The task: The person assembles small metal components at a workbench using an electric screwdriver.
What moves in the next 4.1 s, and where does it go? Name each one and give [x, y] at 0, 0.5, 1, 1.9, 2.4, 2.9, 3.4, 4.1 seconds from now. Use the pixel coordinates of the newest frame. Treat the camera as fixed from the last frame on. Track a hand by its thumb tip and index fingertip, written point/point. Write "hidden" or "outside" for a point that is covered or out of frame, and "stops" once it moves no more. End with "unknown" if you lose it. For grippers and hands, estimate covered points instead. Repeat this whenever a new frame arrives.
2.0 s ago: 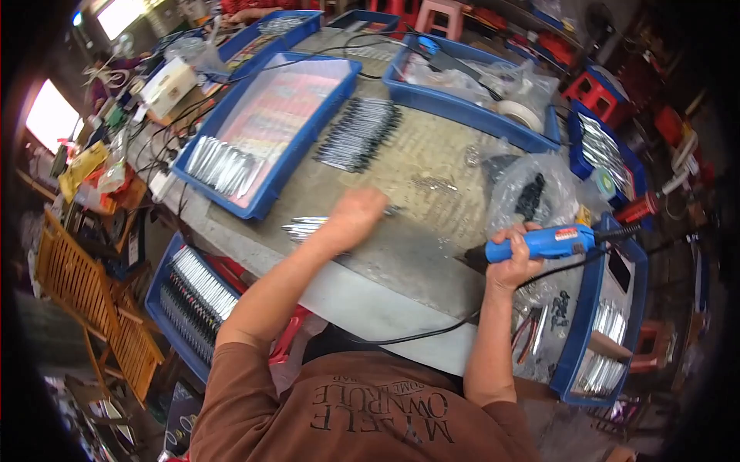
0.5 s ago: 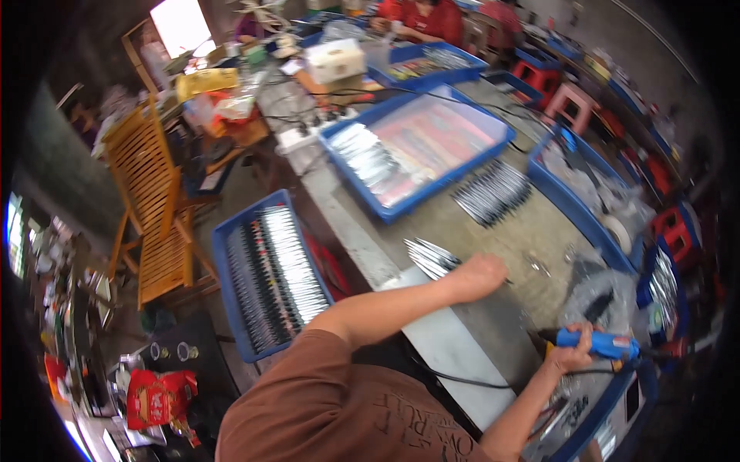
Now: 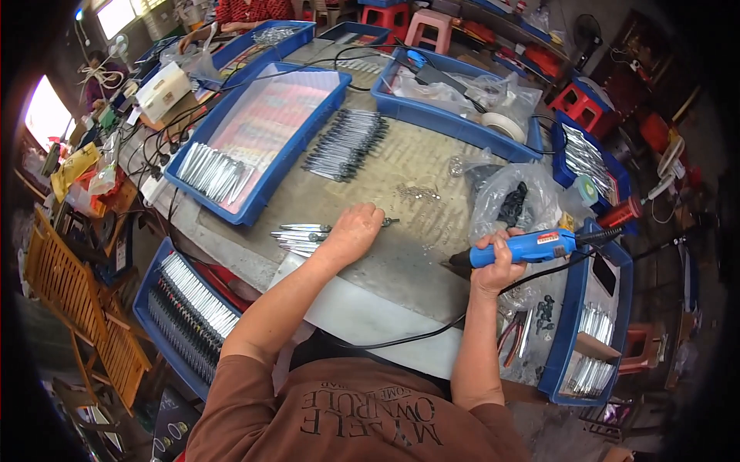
blue electric screwdriver: [520, 248] [521, 247] [521, 247] [521, 247] [521, 247] [521, 247] [514, 243] [458, 201]
silver drawing compass with dark head: [368, 224] [365, 224] [363, 222] [372, 243] [373, 242] [372, 243] [374, 244] [377, 248]
left hand: [372, 225]/[375, 221] [369, 226]/[371, 222] [369, 225]/[368, 220] [382, 245]/[379, 238] [382, 244]/[378, 238] [380, 244]/[377, 239] [382, 246]/[378, 241] [387, 250]/[383, 244]

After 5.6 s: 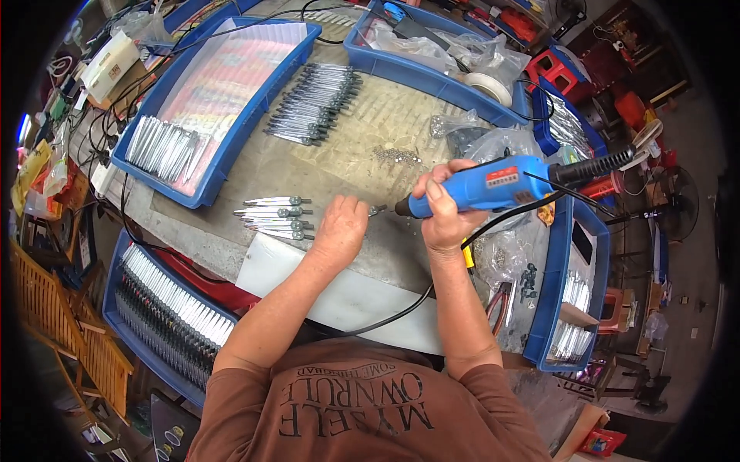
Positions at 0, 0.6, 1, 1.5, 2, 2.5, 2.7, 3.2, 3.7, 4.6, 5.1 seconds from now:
blue electric screwdriver: [476, 188] [501, 211] [501, 212] [498, 211] [494, 211] [494, 211] [494, 213] [492, 211] [492, 210] [456, 173] [436, 153]
right hand: [433, 183]/[454, 160] [466, 204]/[485, 183] [468, 207]/[485, 186] unknown

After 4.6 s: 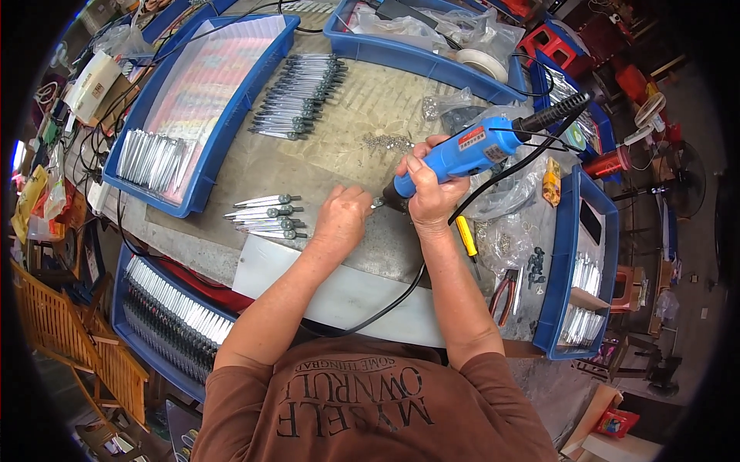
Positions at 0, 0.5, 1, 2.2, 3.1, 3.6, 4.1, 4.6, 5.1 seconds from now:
blue electric screwdriver: [448, 157] [425, 138] [446, 157] [492, 174] [455, 146] [453, 144] [450, 142] [414, 118] [494, 191]

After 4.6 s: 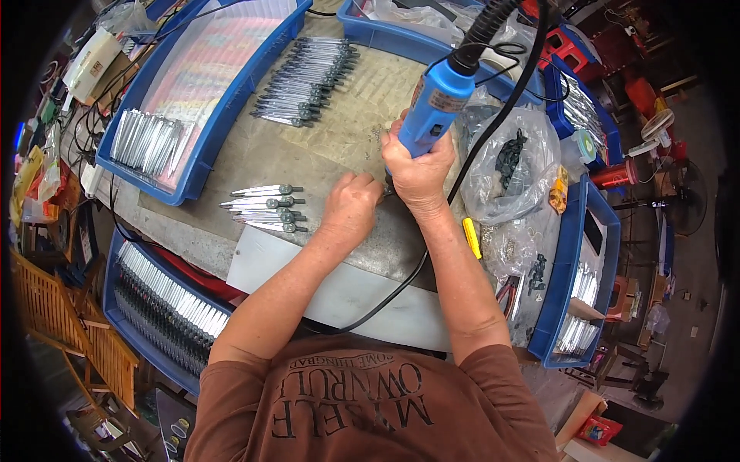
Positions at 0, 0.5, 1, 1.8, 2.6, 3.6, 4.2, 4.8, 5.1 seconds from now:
blue electric screwdriver: [429, 113] [508, 198] [524, 212] stops
silver drawing compass with dark head: [368, 199] [367, 195] [263, 197] [251, 198] stops
silver drawing compass with dark head: hidden [280, 121] [280, 121] [280, 121] [282, 121] [332, 178] [346, 197] [371, 191] [371, 189]
left hand: [374, 198]/[374, 198] [368, 198]/[372, 192] [291, 189]/[289, 180] [273, 145]/[273, 136] [290, 122]/[288, 109] [339, 184]/[337, 174] [357, 203]/[360, 191] [381, 192]/[379, 183] [382, 192]/[377, 184]
right hand: [389, 135]/[404, 117] [463, 181]/[491, 159] [505, 202]/[512, 183] stops

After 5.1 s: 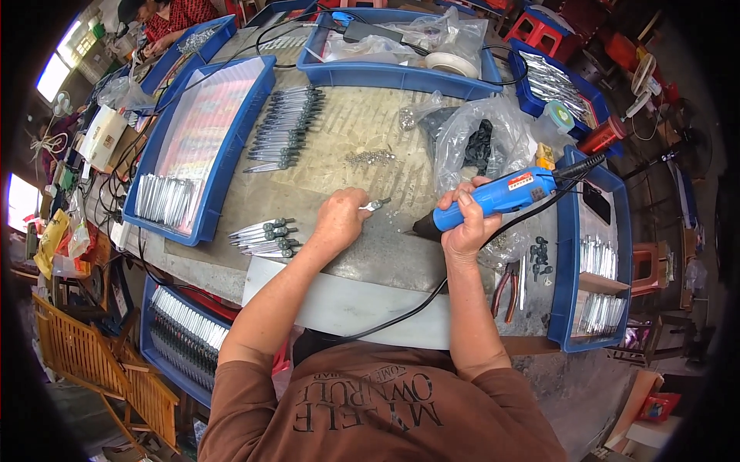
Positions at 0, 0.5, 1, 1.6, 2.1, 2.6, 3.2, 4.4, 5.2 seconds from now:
blue electric screwdriver: [494, 198] [493, 198] [490, 196] [441, 160] [438, 156] [401, 135] [434, 155] [494, 198] [494, 197]
right hand: [467, 194]/[477, 178] [466, 194]/[476, 178] [462, 193]/[472, 177] [405, 162]/[422, 142] [401, 161]/[416, 141] [369, 156]/[379, 138] [396, 162]/[414, 141] [469, 193]/[480, 179] [466, 192]/[478, 178]

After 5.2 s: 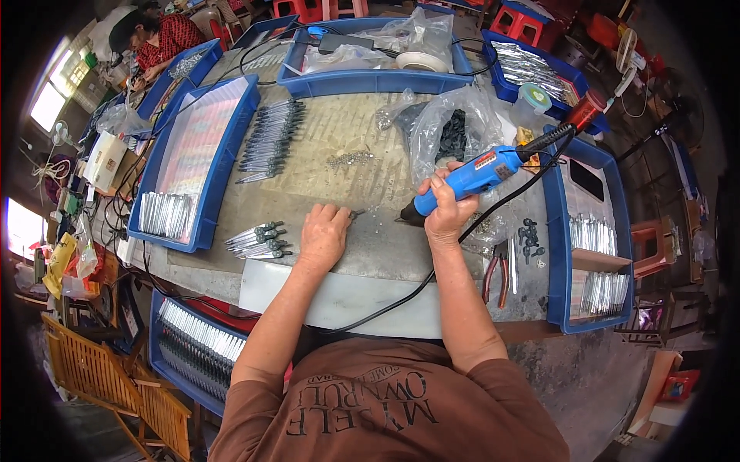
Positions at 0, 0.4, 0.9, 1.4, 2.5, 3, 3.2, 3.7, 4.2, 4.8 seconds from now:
blue electric screwdriver: [467, 180] [467, 179] [469, 180] [470, 180] [447, 187] [441, 186] [433, 184] [386, 161] [436, 185] [461, 191]
silver drawing compass with dark head: [338, 222] [336, 223] [353, 236] [359, 237] [364, 237] [364, 238] [364, 238] [363, 238] [363, 236] [370, 233]
left hand: [348, 221]/[347, 212] [345, 224]/[344, 213] [362, 235]/[360, 227] [369, 238]/[364, 233] [374, 237]/[369, 235] unknown
right hand: [438, 178]/[450, 164] [439, 178]/[450, 163] [441, 177]/[451, 164] [441, 177]/[453, 163] [410, 192]/[423, 170] [403, 192]/[419, 170] [396, 192]/[411, 169] [359, 193]/[367, 172] [390, 193]/[411, 164] [420, 191]/[438, 168]

